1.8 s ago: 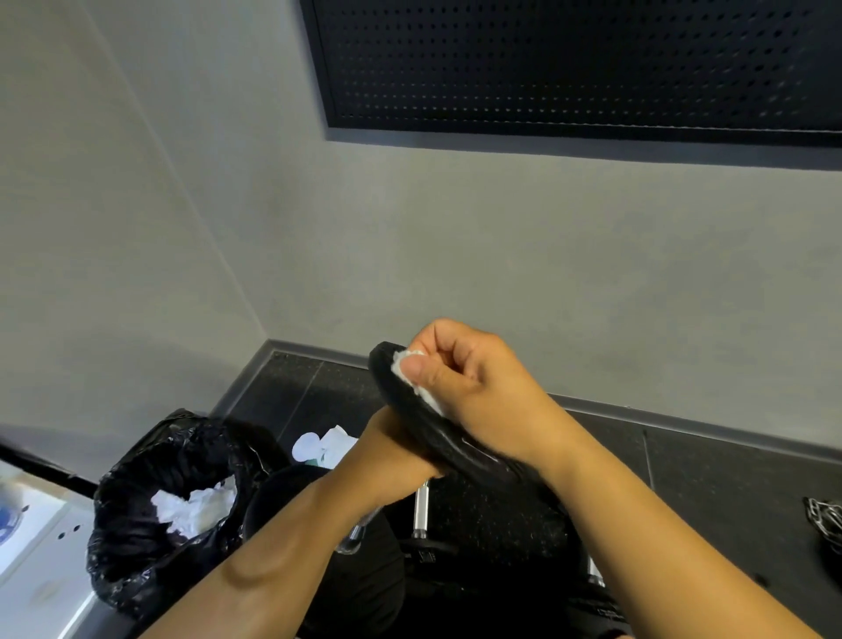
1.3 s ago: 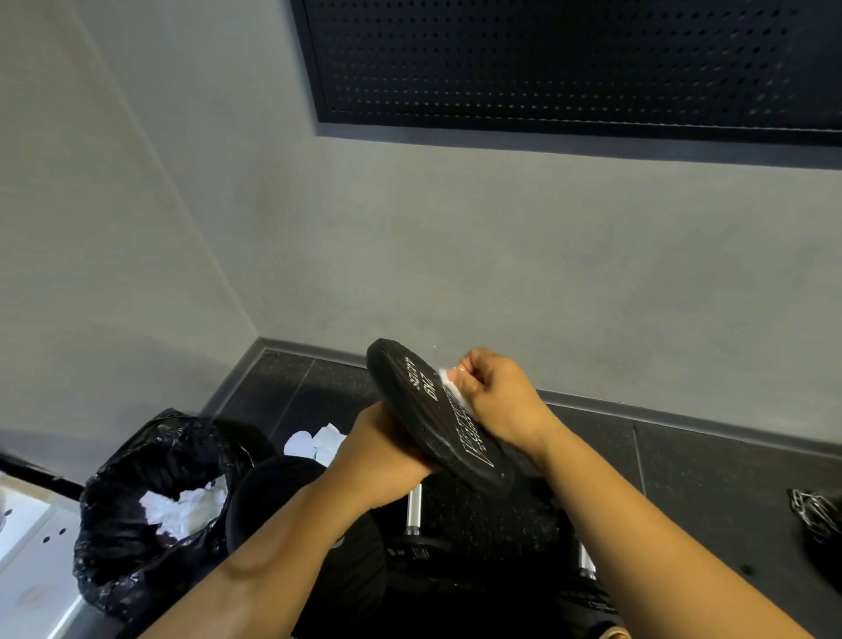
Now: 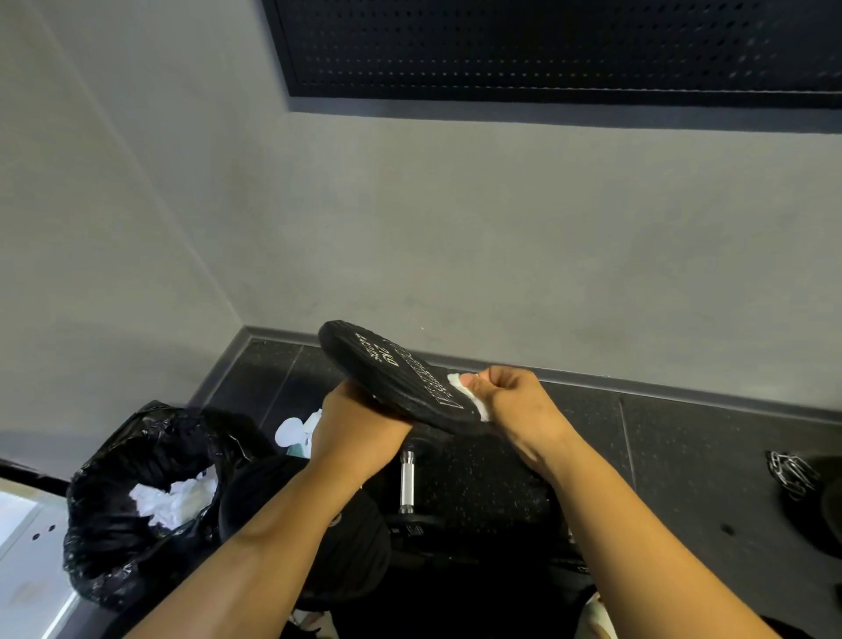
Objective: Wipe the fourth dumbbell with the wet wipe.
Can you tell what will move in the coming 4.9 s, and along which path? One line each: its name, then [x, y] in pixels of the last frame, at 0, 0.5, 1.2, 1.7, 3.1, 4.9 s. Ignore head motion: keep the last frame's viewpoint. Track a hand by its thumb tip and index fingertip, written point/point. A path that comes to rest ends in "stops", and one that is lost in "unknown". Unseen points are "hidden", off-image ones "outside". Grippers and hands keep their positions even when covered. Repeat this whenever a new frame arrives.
white wet wipe: [467, 394] [458, 396] [453, 366] [454, 413] hidden hidden
black dumbbell with chrome handle: [353, 448] [344, 430] [367, 452] [394, 450] [491, 450] [487, 495]
left hand: [406, 402]/[397, 415] [381, 380]/[383, 398] [402, 412]/[390, 414] [426, 412]/[418, 408] [488, 431]/[494, 419] [486, 482]/[494, 483]
right hand: [457, 373]/[473, 399] [450, 367]/[465, 398] [451, 355]/[454, 366] [445, 394]/[437, 405] [482, 441]/[474, 435] [486, 483]/[484, 482]

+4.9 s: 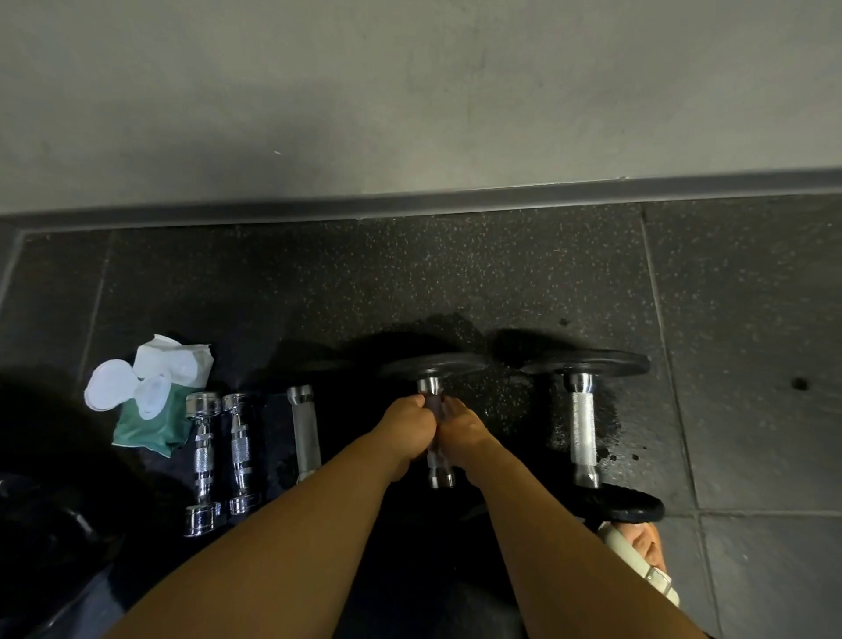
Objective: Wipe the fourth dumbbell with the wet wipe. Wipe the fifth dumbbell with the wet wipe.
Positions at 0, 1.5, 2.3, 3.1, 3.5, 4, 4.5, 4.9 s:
black dumbbell with chrome handle: [435, 432] [439, 449] stops
black dumbbell with chrome handle: [583, 430] [619, 434] hidden hidden hidden hidden hidden hidden
left hand: [430, 417]/[446, 409] [447, 421]/[462, 379] unknown
right hand: [432, 413]/[431, 404] [580, 398]/[582, 403] unknown

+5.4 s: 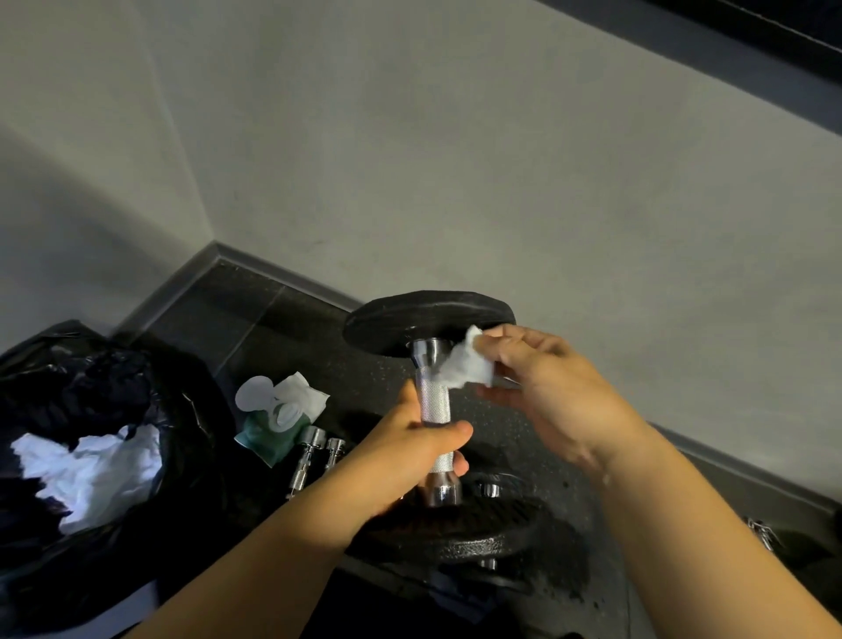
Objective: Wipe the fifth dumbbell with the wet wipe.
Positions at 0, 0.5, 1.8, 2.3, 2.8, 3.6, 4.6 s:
white wet wipe: [466, 364] [411, 342] [512, 336] [749, 368] outside [771, 631] outside
black dumbbell with chrome handle: [435, 419] [431, 416] [531, 473] [725, 542] outside outside outside
left hand: [471, 425]/[459, 390] [460, 419]/[455, 377] [580, 491]/[567, 416] outside/[775, 486] outside outside outside
right hand: [469, 343]/[458, 358] [390, 346]/[408, 366] [463, 357]/[450, 340] [667, 409]/[636, 372] outside outside/[689, 595] outside

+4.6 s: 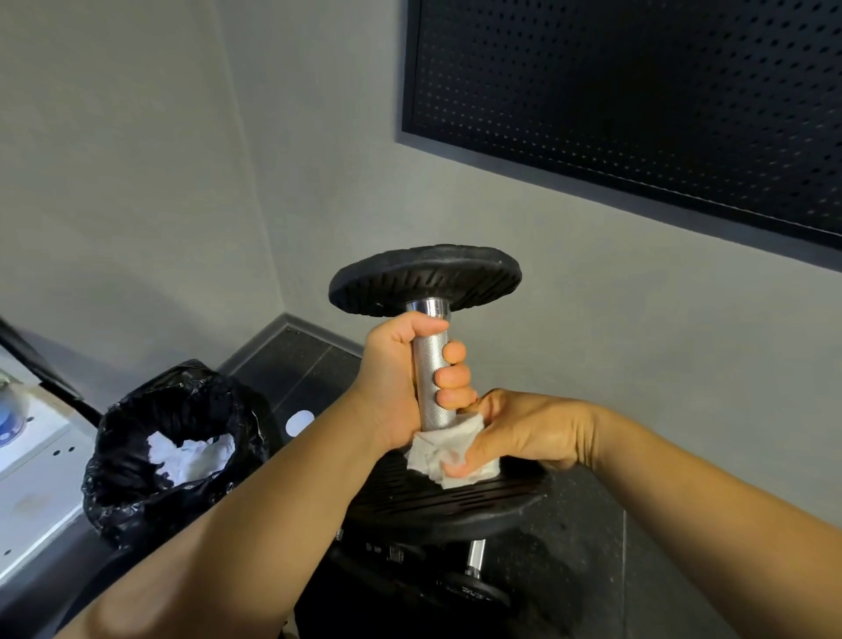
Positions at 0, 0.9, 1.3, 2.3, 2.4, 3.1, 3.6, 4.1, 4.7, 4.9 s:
white wet wipe: [447, 451] [495, 411] [442, 359] [449, 464] [482, 407] [479, 318] [456, 325] [445, 449] [434, 426] [469, 392]
black dumbbell with chrome handle: [433, 378] [436, 400] [452, 419] [448, 413] [449, 412] [461, 397] [451, 400] [441, 396] stops
left hand: [453, 332]/[453, 356] [432, 314]/[465, 363] [443, 324]/[497, 353] [441, 321]/[490, 371] [440, 323]/[500, 370] [469, 323]/[498, 362] [462, 329]/[487, 343] [432, 320]/[469, 349] [433, 321]/[469, 353] [426, 326]/[471, 363]
right hand: [443, 474]/[428, 458] [491, 387]/[486, 401] [452, 373]/[443, 360] [456, 460]/[435, 455] [487, 395]/[473, 396] [497, 310]/[501, 315] [468, 343]/[466, 330] [438, 441]/[425, 433] [434, 429]/[415, 416] [481, 386]/[468, 379]

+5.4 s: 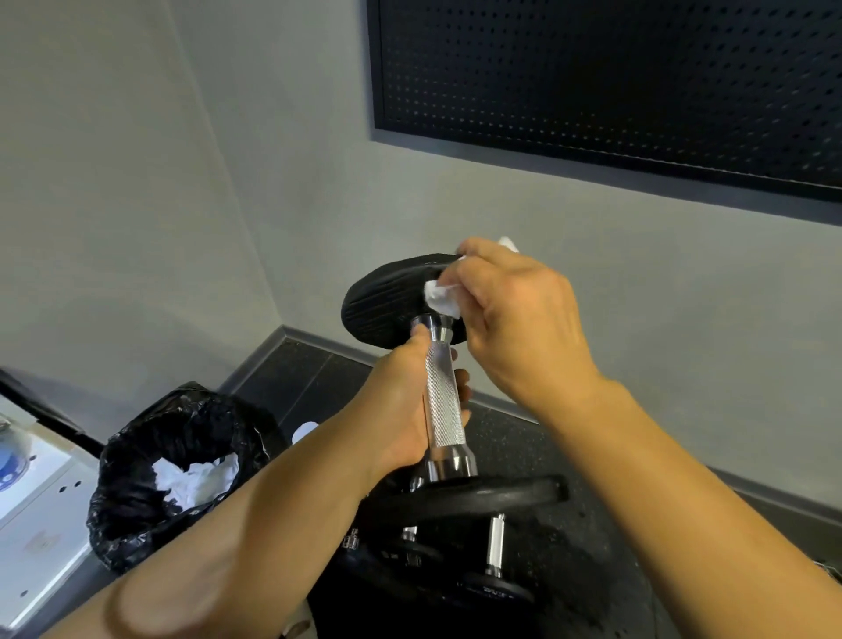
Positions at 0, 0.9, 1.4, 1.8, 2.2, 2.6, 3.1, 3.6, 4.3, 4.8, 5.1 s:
white wet wipe: [443, 298] [428, 435] [479, 402] [439, 452] [446, 417] [508, 430] [444, 455] [458, 426] [453, 470] [441, 430] [466, 422]
black dumbbell with chrome handle: [442, 393] [424, 391] [408, 389] [405, 390] [419, 402] [396, 385] [391, 399] [400, 396] [386, 389] [394, 398] [389, 391]
left hand: [424, 320]/[467, 354] [406, 310]/[455, 345] [440, 337]/[428, 339] [445, 313]/[420, 355] [465, 322]/[432, 356] [420, 319]/[400, 335] [414, 348]/[388, 356] [418, 349]/[387, 349] [409, 310]/[394, 341] [424, 318]/[394, 350] [415, 314]/[382, 345]
right hand: [459, 291]/[451, 289] [432, 427]/[410, 416] [478, 381]/[480, 396] [448, 442]/[445, 444] [446, 420]/[446, 420] [486, 409]/[491, 419] [445, 452]/[447, 455] [448, 429]/[453, 439] [434, 449]/[444, 453] [440, 419]/[442, 422] [455, 418]/[456, 431]

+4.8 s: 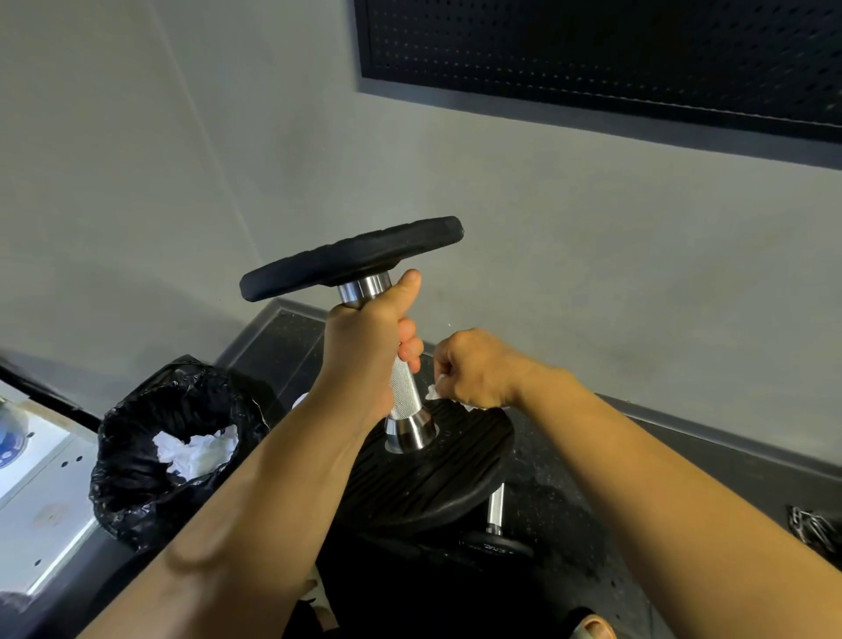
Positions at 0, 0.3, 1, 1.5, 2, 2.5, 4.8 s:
white wet wipe: [439, 395] [466, 386] [433, 392] [455, 369] [429, 366] [490, 373] [491, 416]
black dumbbell with chrome handle: [389, 362] [384, 355] [363, 355] [356, 360] [322, 364] [350, 364] [369, 344]
left hand: [420, 277]/[387, 312] [410, 273]/[375, 306] [373, 269]/[367, 304] [357, 277]/[356, 292] [294, 291]/[308, 312] [320, 288]/[337, 319] [324, 295]/[359, 320]
right hand: [438, 384]/[441, 387] [454, 383]/[455, 395] [426, 388]/[433, 389] [445, 369]/[457, 369] [435, 353]/[413, 365] [478, 349]/[465, 355] [498, 447]/[493, 450]

